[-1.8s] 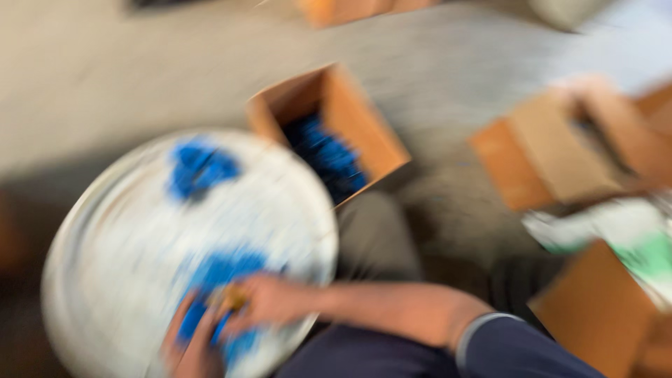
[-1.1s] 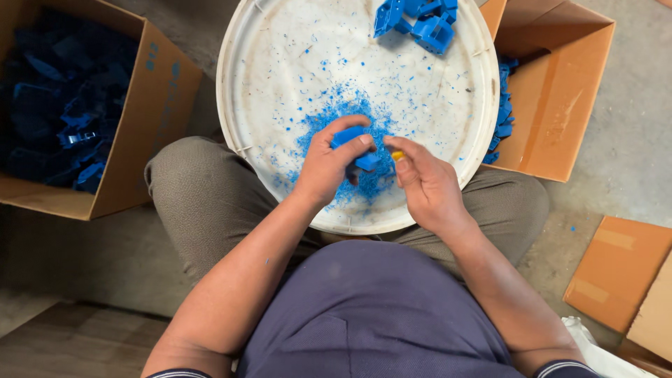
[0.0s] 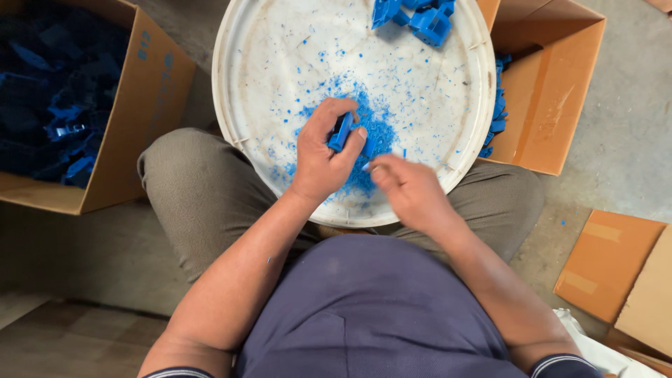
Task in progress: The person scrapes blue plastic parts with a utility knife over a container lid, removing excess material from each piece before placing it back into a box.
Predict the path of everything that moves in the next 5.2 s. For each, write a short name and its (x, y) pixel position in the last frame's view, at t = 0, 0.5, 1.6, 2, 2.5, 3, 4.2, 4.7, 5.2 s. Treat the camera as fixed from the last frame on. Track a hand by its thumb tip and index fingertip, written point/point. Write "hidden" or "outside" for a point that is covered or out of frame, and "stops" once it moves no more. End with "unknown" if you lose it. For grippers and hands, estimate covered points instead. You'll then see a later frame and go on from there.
yellow utility knife: (372, 166) (399, 153) (390, 164) (390, 165) (397, 152) (389, 149) (383, 161) (391, 153) (393, 129)
blue plastic part: (342, 133) (360, 157) (359, 167) (358, 165) (358, 163) (353, 156) (355, 157) (279, 126) hidden
left hand: (359, 133)/(355, 111) (352, 120)/(363, 127) (364, 134)/(370, 150) (361, 129)/(371, 144) (354, 117)/(369, 123) (347, 111)/(346, 118) (357, 115)/(358, 119) (259, 71)/(264, 81) (218, 76)/(202, 60)
right hand: (376, 173)/(372, 169) (371, 164)/(388, 150) (363, 168)/(389, 166) (364, 165)/(388, 171) (374, 156)/(382, 149) (355, 174)/(384, 151) (365, 177)/(370, 149) (373, 160)/(379, 159) (375, 136)/(380, 122)

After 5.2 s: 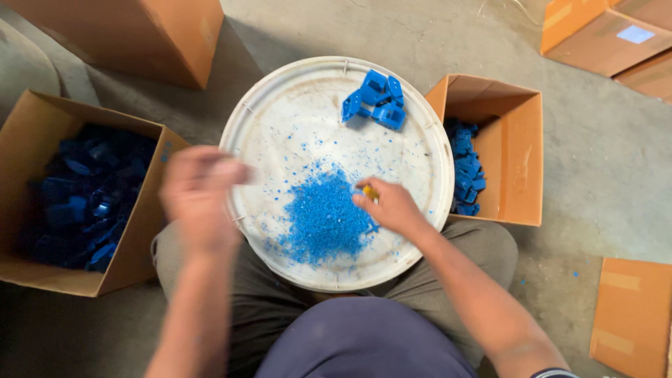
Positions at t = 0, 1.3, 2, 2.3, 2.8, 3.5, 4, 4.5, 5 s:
yellow utility knife: (370, 192) (376, 194) (359, 207) (357, 202) (355, 204) (352, 220) (366, 205) stops
blue plastic part: (354, 105) (341, 195) (331, 210) (339, 211) (338, 212) (338, 212) (342, 199) (345, 205) (346, 207)
left hand: (232, 170)/(220, 161) (342, 194)/(347, 179) (322, 175)/(330, 176) (333, 182)/(334, 173) (332, 182)/(334, 175) (333, 184)/(333, 179) (328, 180)/(335, 182) (333, 183)/(341, 197) (336, 185)/(340, 199)
right hand: (355, 200)/(358, 188) (359, 173)/(362, 161) (349, 214)/(350, 202) (332, 239)/(349, 203) (330, 240)/(353, 207) (330, 236)/(359, 225) (349, 210)/(357, 212) (338, 226)/(363, 210) (337, 226)/(364, 213)

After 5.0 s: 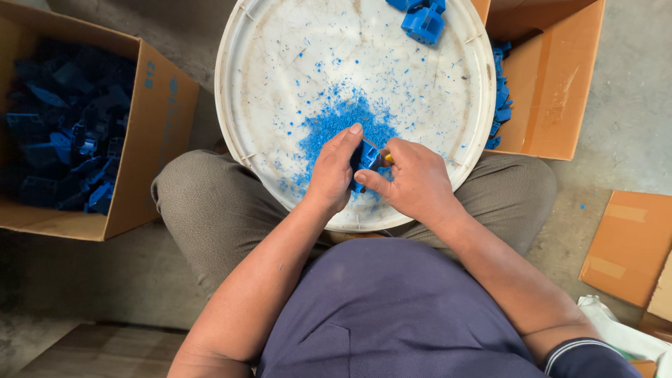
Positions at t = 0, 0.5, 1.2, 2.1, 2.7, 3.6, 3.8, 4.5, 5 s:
blue plastic part: (366, 160) (371, 152) (372, 147) (367, 144) (365, 143) (361, 158) (361, 158) (361, 159) (360, 153)
left hand: (355, 128)/(360, 146) (359, 122)/(355, 149) (359, 119)/(354, 144) (360, 140)/(356, 135) (362, 133)/(359, 131) (368, 128)/(363, 145) (368, 126)/(363, 144) (372, 124)/(361, 144) (369, 118)/(361, 139)
right hand: (354, 180)/(388, 165) (364, 170)/(387, 176) (363, 168)/(387, 152) (358, 168)/(385, 160) (361, 162)/(385, 163) (352, 198)/(385, 158) (351, 200)/(385, 157) (347, 196)/(385, 159) (351, 189)/(385, 160)

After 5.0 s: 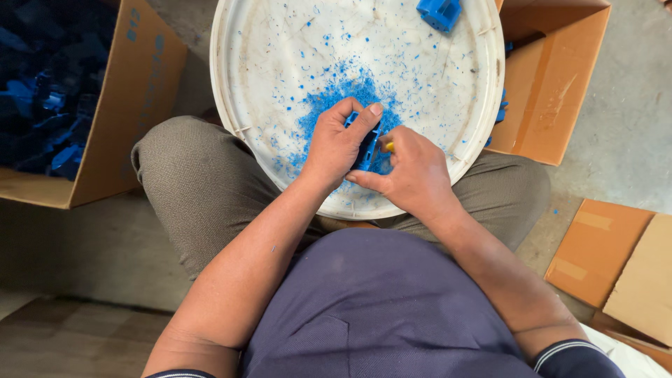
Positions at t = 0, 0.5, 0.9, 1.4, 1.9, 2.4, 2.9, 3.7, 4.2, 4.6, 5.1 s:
yellow utility knife: (388, 146) (385, 155) (389, 147) (383, 156) (392, 153) (387, 156) (399, 133) (393, 176) (385, 145) stops
left hand: (379, 108)/(368, 130) (381, 106)/(368, 127) (381, 106)/(366, 129) (374, 99)/(368, 119) (342, 106)/(346, 113) (348, 107)/(352, 114) (352, 102)/(354, 113) (355, 99)/(351, 118) stops
right hand: (353, 180)/(390, 153) (352, 178)/(386, 157) (351, 177)/(391, 152) (349, 174)/(387, 160) (361, 165)/(387, 164) (362, 155)/(384, 162) (403, 129)/(405, 128) (373, 168)/(385, 164) (354, 166)/(379, 147) (355, 164)/(383, 150) (357, 166)/(384, 152)

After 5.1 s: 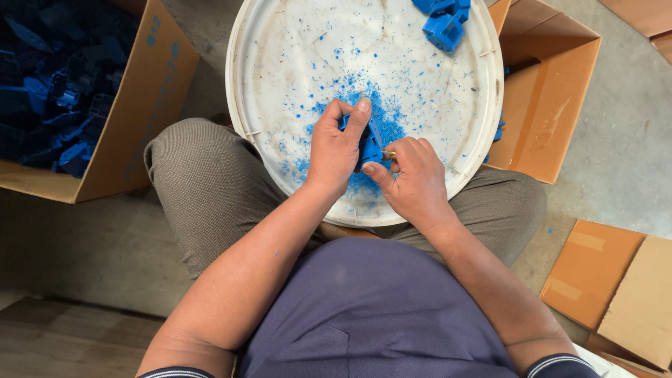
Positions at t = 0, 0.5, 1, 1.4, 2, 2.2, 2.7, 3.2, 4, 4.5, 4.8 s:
yellow utility knife: (391, 154) (387, 156) (390, 154) (386, 166) (399, 161) (401, 156) (389, 163) (386, 166) (385, 169) (387, 166) (384, 171)
blue plastic part: (368, 142) (369, 143) (369, 147) (367, 150) (370, 144) (371, 157) (365, 167) (366, 171) (366, 165) stops
left hand: (364, 103)/(360, 124) (372, 104)/(355, 127) (374, 108)/(359, 130) (378, 111)/(361, 131) (373, 114)/(370, 115) (369, 121)/(371, 113) (377, 129)/(372, 122) (380, 132)/(374, 127) (378, 128)/(371, 123) stops
right hand: (361, 170)/(388, 159) (362, 167)/(383, 155) (359, 178)/(385, 156) (358, 182)/(393, 173) (374, 162)/(387, 157) (380, 156)/(388, 153) (353, 195)/(383, 166) (350, 196)/(384, 168) (353, 189)/(383, 176) (351, 186)/(384, 170) (351, 185)/(384, 177)

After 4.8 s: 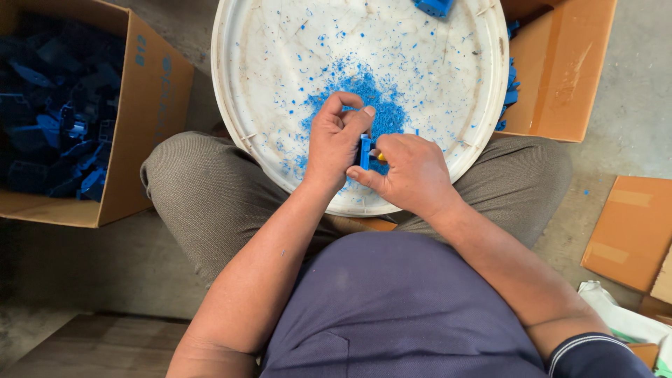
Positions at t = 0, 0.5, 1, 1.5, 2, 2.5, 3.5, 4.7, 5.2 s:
yellow utility knife: (381, 156) (378, 166) (382, 165) (395, 152) (403, 139) (401, 142) (397, 153) (400, 152) (384, 147)
blue plastic part: (364, 151) (365, 151) (367, 153) (368, 143) (378, 143) (381, 147) (380, 139) (374, 137) (367, 144)
left hand: (371, 111)/(363, 109) (371, 110)/(362, 109) (372, 110)/(362, 109) (364, 105)/(362, 111) (369, 107)/(369, 135) (373, 108)/(374, 135) (375, 106)/(367, 136) (384, 124)/(374, 130) (357, 96)/(357, 125)
right hand: (349, 176)/(384, 162) (350, 175)/(384, 170) (351, 178)/(390, 171) (366, 160)/(387, 159) (365, 171)/(396, 143) (360, 176)/(398, 144) (368, 160)/(403, 165) (378, 149)/(398, 157) (390, 145)/(384, 149)

